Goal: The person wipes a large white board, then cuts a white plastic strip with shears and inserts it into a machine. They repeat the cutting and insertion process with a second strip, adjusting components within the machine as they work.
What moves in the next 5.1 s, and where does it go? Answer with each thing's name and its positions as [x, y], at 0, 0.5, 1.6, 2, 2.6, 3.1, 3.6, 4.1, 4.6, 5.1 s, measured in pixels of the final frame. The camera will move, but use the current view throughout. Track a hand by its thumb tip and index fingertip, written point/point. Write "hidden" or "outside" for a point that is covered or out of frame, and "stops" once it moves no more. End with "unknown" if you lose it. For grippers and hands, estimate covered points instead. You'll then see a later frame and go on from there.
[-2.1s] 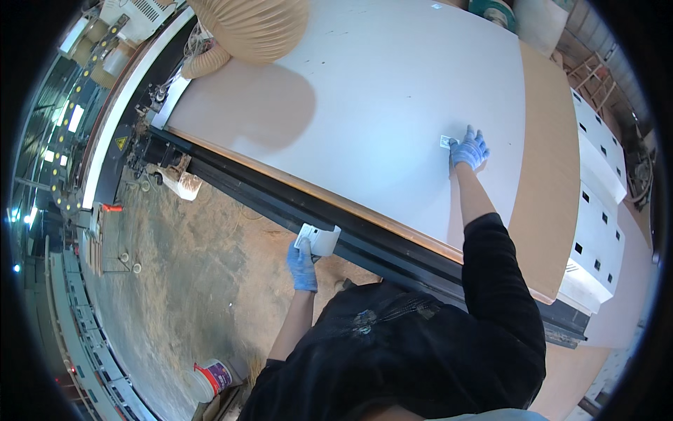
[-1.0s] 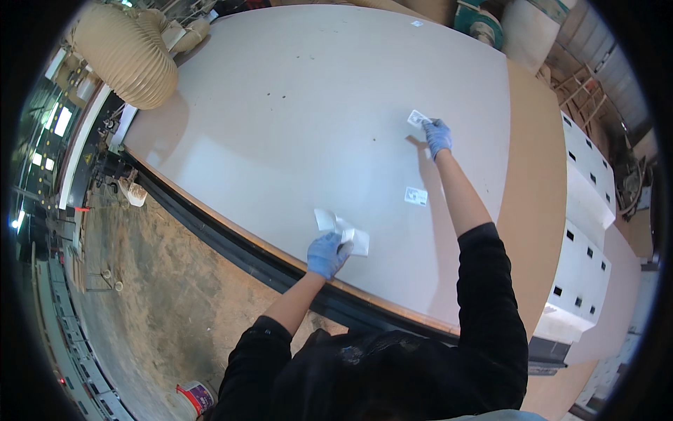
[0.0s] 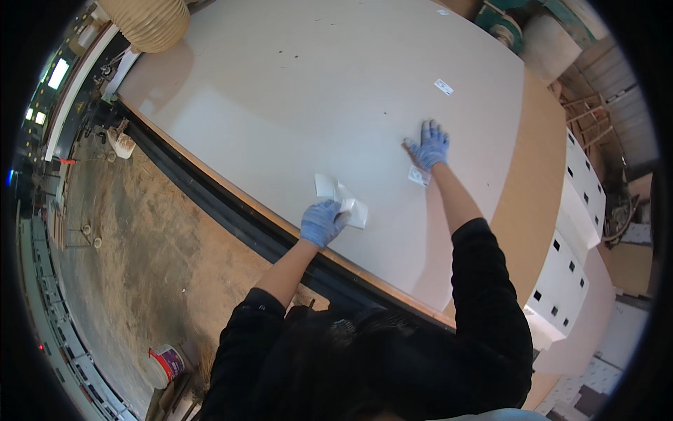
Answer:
white label backing strip: [342, 202] [277, 252] [248, 310] [256, 318] [264, 332] [246, 323] [190, 366] [193, 384] [139, 337] [119, 316]
left hand: [348, 214]/[337, 210] [285, 270]/[278, 266] [247, 310]/[248, 312] [256, 321]/[255, 322] [261, 332]/[254, 336] [245, 326]/[243, 328] [201, 370]/[189, 368] [194, 392]/[187, 391] [132, 347]/[127, 349] [114, 327]/[112, 336]
right hand: [406, 140]/[427, 121] [397, 205]/[423, 181] [391, 179]/[425, 171] [410, 116]/[440, 109] [428, 96]/[445, 86] [414, 127]/[437, 117] [230, 284]/[224, 275] [200, 376]/[199, 371] [152, 324]/[154, 322] [131, 306]/[133, 304]

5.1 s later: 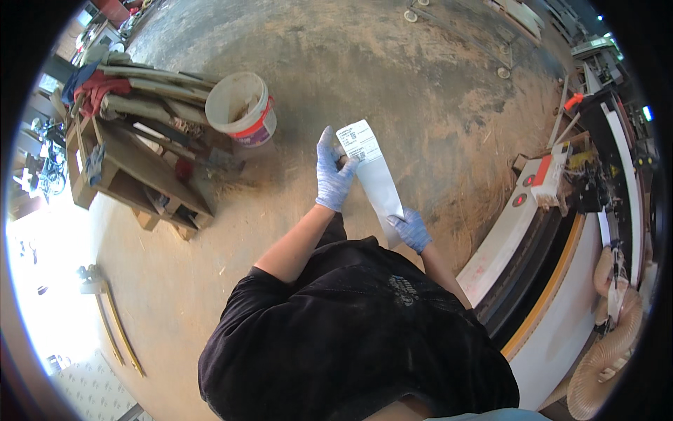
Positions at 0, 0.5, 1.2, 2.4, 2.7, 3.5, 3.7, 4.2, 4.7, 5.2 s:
white label backing strip: [374, 177] [380, 102] [441, 31] outside outside outside outside outside hidden hidden
left hand: [355, 161]/[332, 132] [360, 77]/[354, 74] [372, 64]/[363, 67] [366, 3]/[361, 4] [361, 7]/[355, 10] outside outside outside outside outside
right hand: [389, 219]/[388, 213] [402, 124]/[400, 122] [449, 30]/[445, 28] outside outside outside outside outside outside outside

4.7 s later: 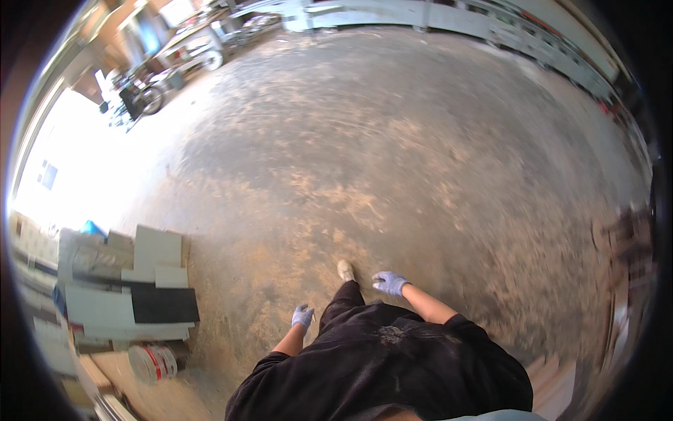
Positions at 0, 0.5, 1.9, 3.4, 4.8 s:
left hand: [314, 308]/[308, 306] [290, 232]/[286, 231] [254, 104]/[251, 107] [263, 53]/[263, 55] [264, 35]/[263, 37]
right hand: [373, 286]/[373, 278] [406, 228]/[406, 228] [344, 101]/[347, 103] [307, 42]/[310, 45] [283, 17]/[284, 18]

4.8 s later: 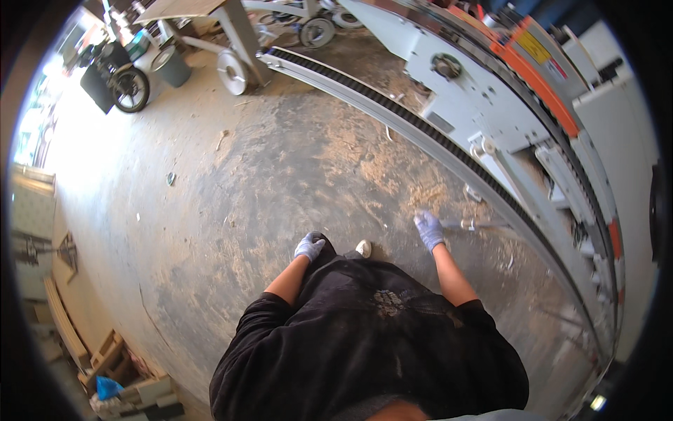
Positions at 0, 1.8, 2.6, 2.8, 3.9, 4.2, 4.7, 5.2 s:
left hand: [323, 242]/[319, 236] [225, 12]/[227, 9] outside outside outside outside outside outside
right hand: [414, 219]/[416, 216] [264, 27]/[266, 27] outside outside outside outside outside outside

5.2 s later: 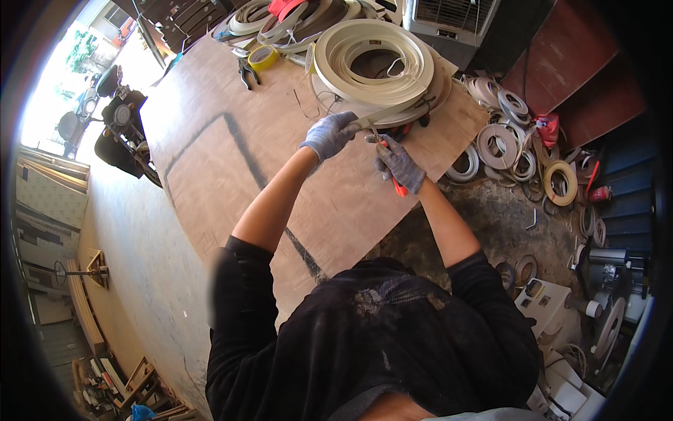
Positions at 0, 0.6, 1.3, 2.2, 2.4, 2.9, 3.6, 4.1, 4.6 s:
orange and black utility knife: [390, 166] [404, 169] [418, 160] [415, 121] [408, 123] [383, 116] [412, 156] [415, 151] [420, 155]
short white plastic strip: [357, 124] [371, 116] [366, 120] [401, 118] [373, 126] [354, 141] [349, 166] [346, 184] [346, 184]
left hand: [358, 127]/[356, 126] [363, 118]/[359, 126] [367, 121]/[367, 123] [393, 123]/[398, 120] [381, 126]/[378, 125] [364, 127]/[358, 123] [367, 126]/[357, 118] [384, 128]/[376, 123] [395, 117]/[390, 116]
right hand: [374, 148]/[368, 142] [392, 149]/[383, 141] [405, 142]/[406, 128] [399, 111]/[398, 100] [393, 114]/[397, 104] [364, 113]/[377, 107] [401, 130]/[401, 133] [400, 130]/[401, 124] [400, 128]/[400, 119]

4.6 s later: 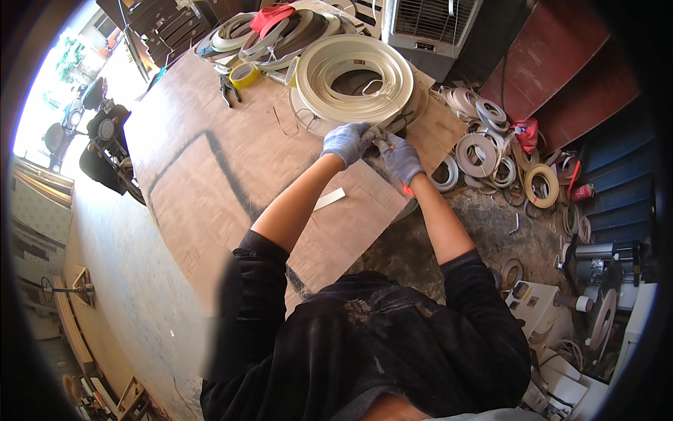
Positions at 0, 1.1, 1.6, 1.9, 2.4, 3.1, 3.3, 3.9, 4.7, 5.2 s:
orange and black utility knife: [399, 168] [404, 135] [383, 129] [392, 135] [392, 142] [400, 151] [394, 161] [321, 183] stops
short white plastic strip: [328, 199] [328, 199] [328, 199] [328, 199] [328, 199] [328, 199] [328, 199] [313, 261] [264, 357] outside
short white plastic strip: hidden hidden hidden [365, 138] [374, 134] [381, 128] [337, 157] [311, 247] [270, 316] outside
left hand: [374, 132]/[369, 132] [371, 134]/[374, 126] [363, 128]/[358, 133] [366, 142]/[359, 138] [366, 128]/[374, 136] [361, 115]/[367, 119] [345, 169]/[336, 154] [316, 254]/[311, 241] [277, 321]/[276, 315] [337, 418]/[338, 410]
right hand: [378, 143]/[378, 134] [383, 128]/[378, 120] [366, 120]/[376, 125] [374, 129]/[375, 118] [372, 123]/[377, 123] [385, 124]/[381, 120] [374, 136]/[369, 134] [321, 233]/[320, 218] [286, 335]/[286, 332] outside

